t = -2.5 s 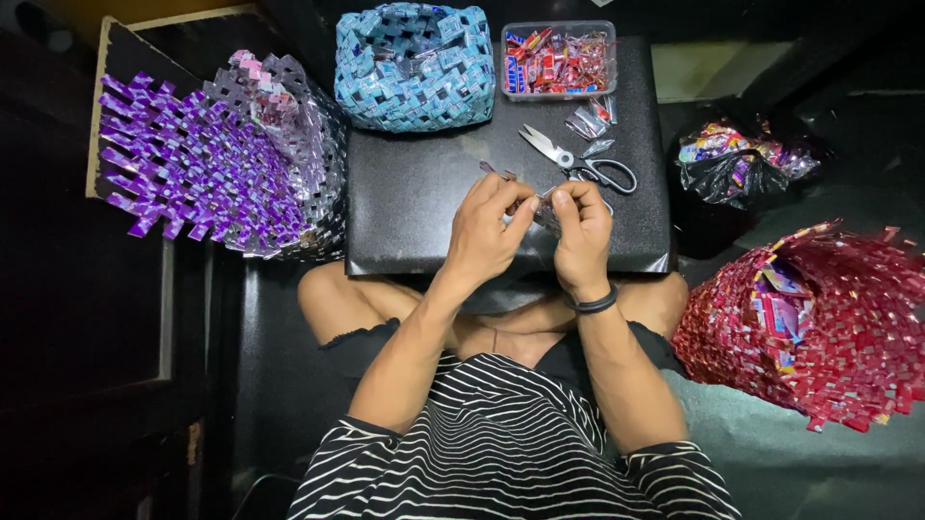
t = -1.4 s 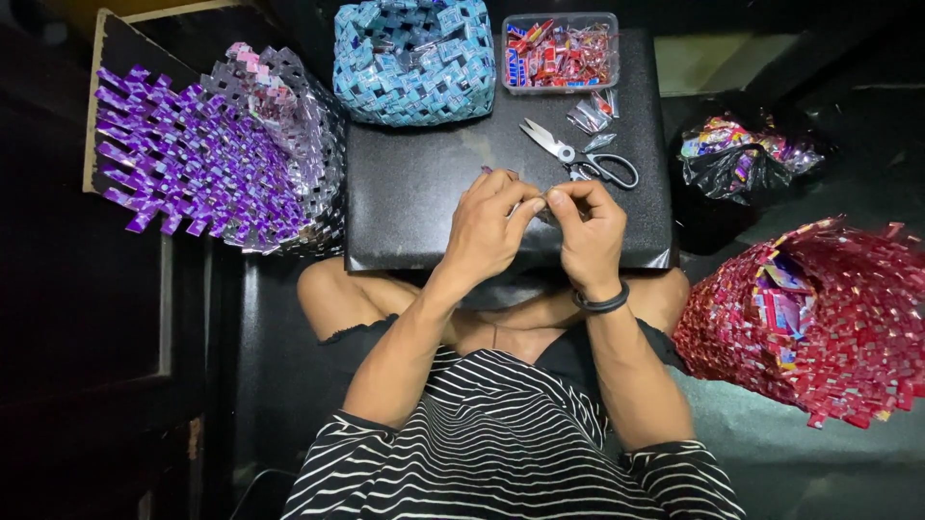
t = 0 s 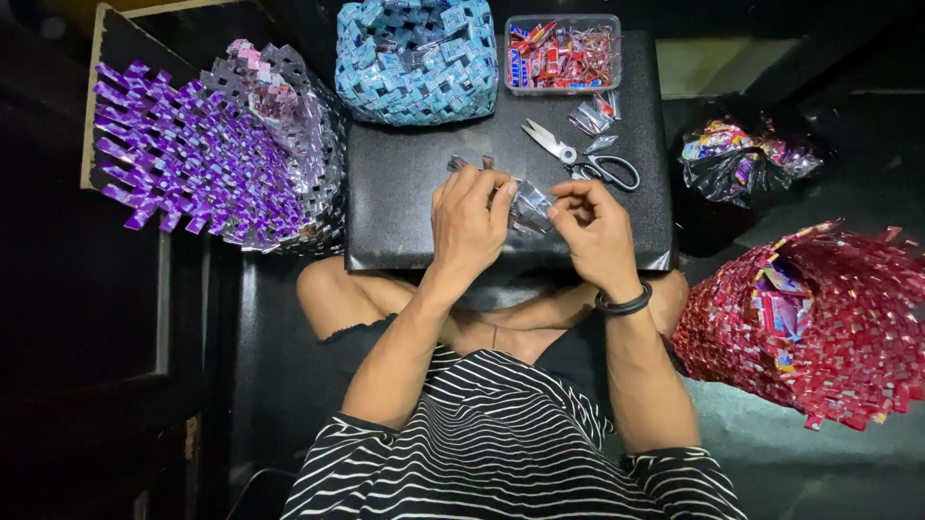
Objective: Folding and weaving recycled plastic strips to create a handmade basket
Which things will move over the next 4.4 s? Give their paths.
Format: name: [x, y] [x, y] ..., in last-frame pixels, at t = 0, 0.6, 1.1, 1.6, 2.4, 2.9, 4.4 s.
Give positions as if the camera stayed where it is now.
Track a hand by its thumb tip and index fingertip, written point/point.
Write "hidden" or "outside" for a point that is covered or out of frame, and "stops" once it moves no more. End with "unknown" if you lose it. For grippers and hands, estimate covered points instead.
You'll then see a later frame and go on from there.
small woven silver strip piece: [520, 207] [513, 215] [499, 239] [503, 228] [519, 226] [511, 234] [524, 227]
left hand: [516, 186]/[509, 188] [504, 192]/[489, 204] [496, 210]/[491, 209] [498, 200]/[497, 198] [514, 204]/[502, 200] [508, 207]/[509, 202] [517, 197]/[511, 202]
right hand: [550, 211]/[554, 194] [547, 200]/[548, 187] [525, 206]/[522, 198] [524, 210]/[530, 191] [549, 194]/[549, 183] [523, 210]/[528, 200] [554, 204]/[550, 192]

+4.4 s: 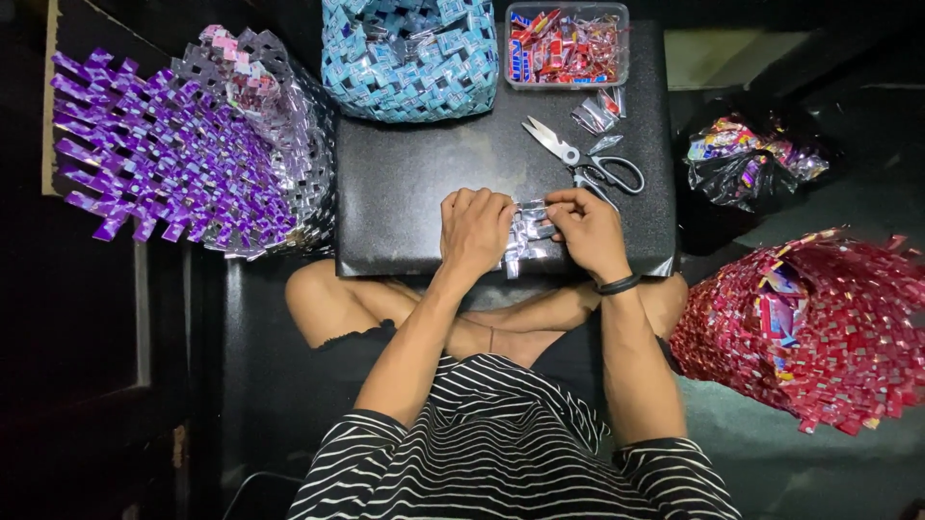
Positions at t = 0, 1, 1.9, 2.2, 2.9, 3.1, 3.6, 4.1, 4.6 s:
small woven silver strip piece: [522, 235] [522, 244] [519, 241] [523, 240] [514, 232] [490, 207] [490, 192] [491, 201] [450, 196]
silver plastic wrapper strip: hidden hidden hidden hidden hidden hidden hidden [598, 106] [514, 191]
left hand: [515, 206]/[509, 210] [523, 214]/[523, 213] [521, 206]/[527, 205] [524, 207]/[528, 205] [515, 207]/[513, 192] [486, 192]/[483, 177] [489, 179]/[483, 158] [484, 176]/[481, 161] [518, 195]/[517, 177]
right hand: [553, 212]/[549, 198] [546, 218]/[543, 207] [539, 222]/[542, 214] [545, 211]/[544, 204] [546, 210]/[550, 202] [563, 193]/[565, 188] [580, 125]/[588, 118] [580, 106]/[579, 107] [518, 178]/[518, 183]

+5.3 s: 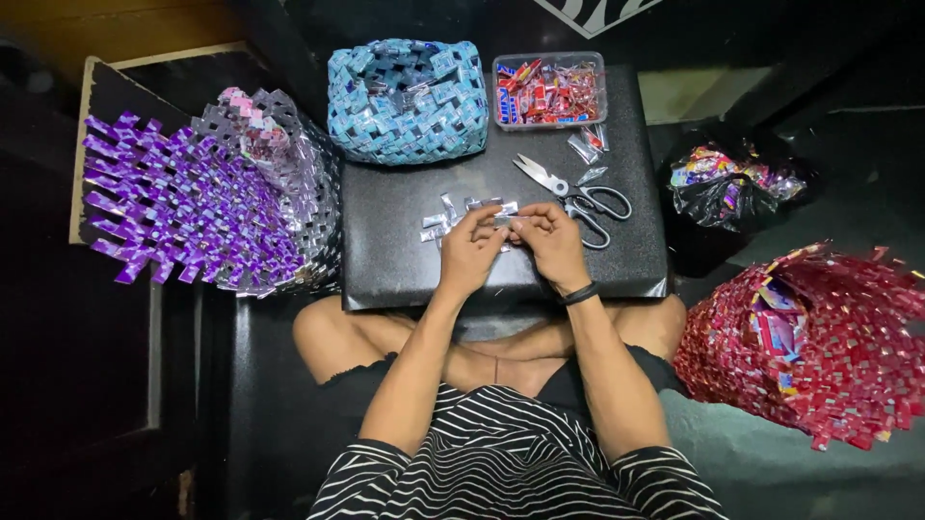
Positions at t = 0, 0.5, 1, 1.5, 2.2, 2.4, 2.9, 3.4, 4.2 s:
left hand: [503, 234]/[498, 212] [500, 228]/[499, 211] [498, 223]/[495, 207] [505, 234]/[503, 214] [510, 235]/[498, 237] [510, 235]/[498, 235] [510, 232]/[507, 234] stops
right hand: [518, 225]/[522, 211] [526, 221]/[524, 213] [524, 223]/[524, 214] [525, 224]/[520, 218] [528, 219]/[524, 209] [529, 218]/[526, 208] [537, 217]/[529, 207] [519, 232]/[518, 210] [519, 231]/[522, 218]

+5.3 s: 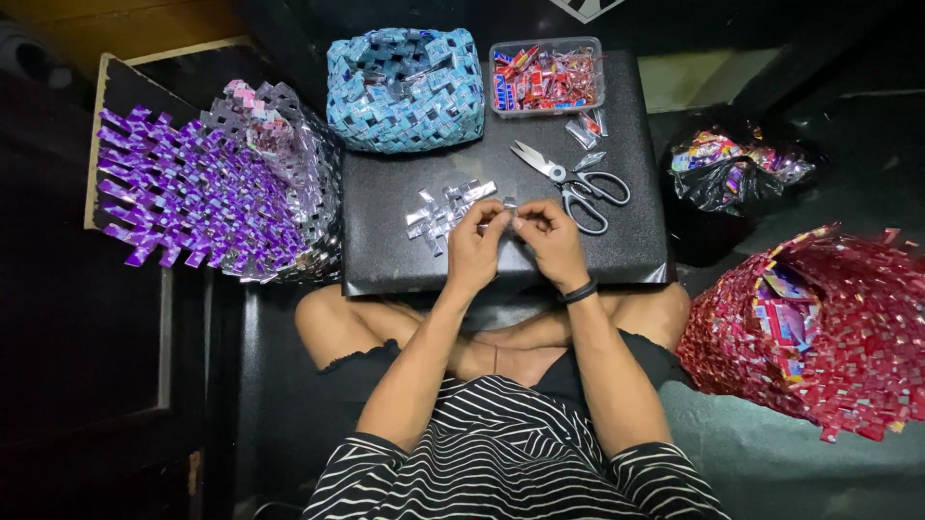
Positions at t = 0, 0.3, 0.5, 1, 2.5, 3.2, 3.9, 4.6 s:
silver plastic wrapper strip: [510, 205] [506, 205] [510, 209] [508, 212] [527, 223] [531, 227] [534, 228] [534, 243]
left hand: [507, 216]/[504, 213] [504, 218]/[502, 213] [504, 221]/[506, 217] [504, 227]/[504, 219] [522, 238]/[525, 231] [535, 246]/[531, 236] [528, 243]/[522, 239] [529, 259]/[525, 259]
right hand: [518, 225]/[521, 214] [512, 224]/[514, 215] [513, 225]/[516, 219] [510, 224]/[520, 229] [532, 230]/[542, 224] [537, 233]/[546, 230] [542, 239]/[547, 237] [542, 254]/[549, 248]

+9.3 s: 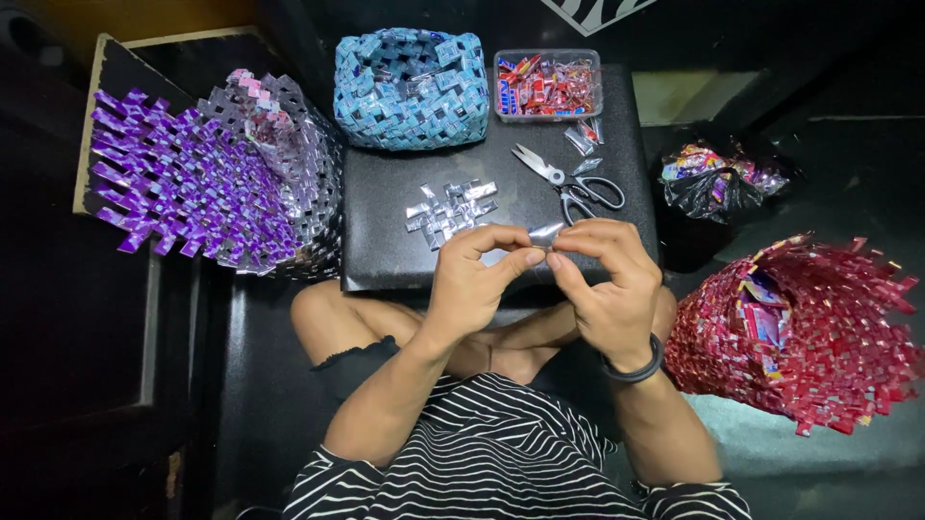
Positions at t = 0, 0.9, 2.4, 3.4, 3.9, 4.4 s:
silver plastic wrapper strip: [545, 235] [546, 237] [554, 254] [567, 293] [559, 311] [565, 305]
left hand: [543, 255]/[536, 243] [545, 261]/[536, 247] [546, 279]/[530, 221] [553, 300]/[564, 266] [529, 330]/[519, 288] [561, 317]/[569, 297]
right hand: [549, 252]/[557, 242] [555, 251]/[558, 249] [565, 267]/[564, 262] [594, 297]/[595, 304] [587, 331]/[595, 324] [599, 317]/[599, 315]

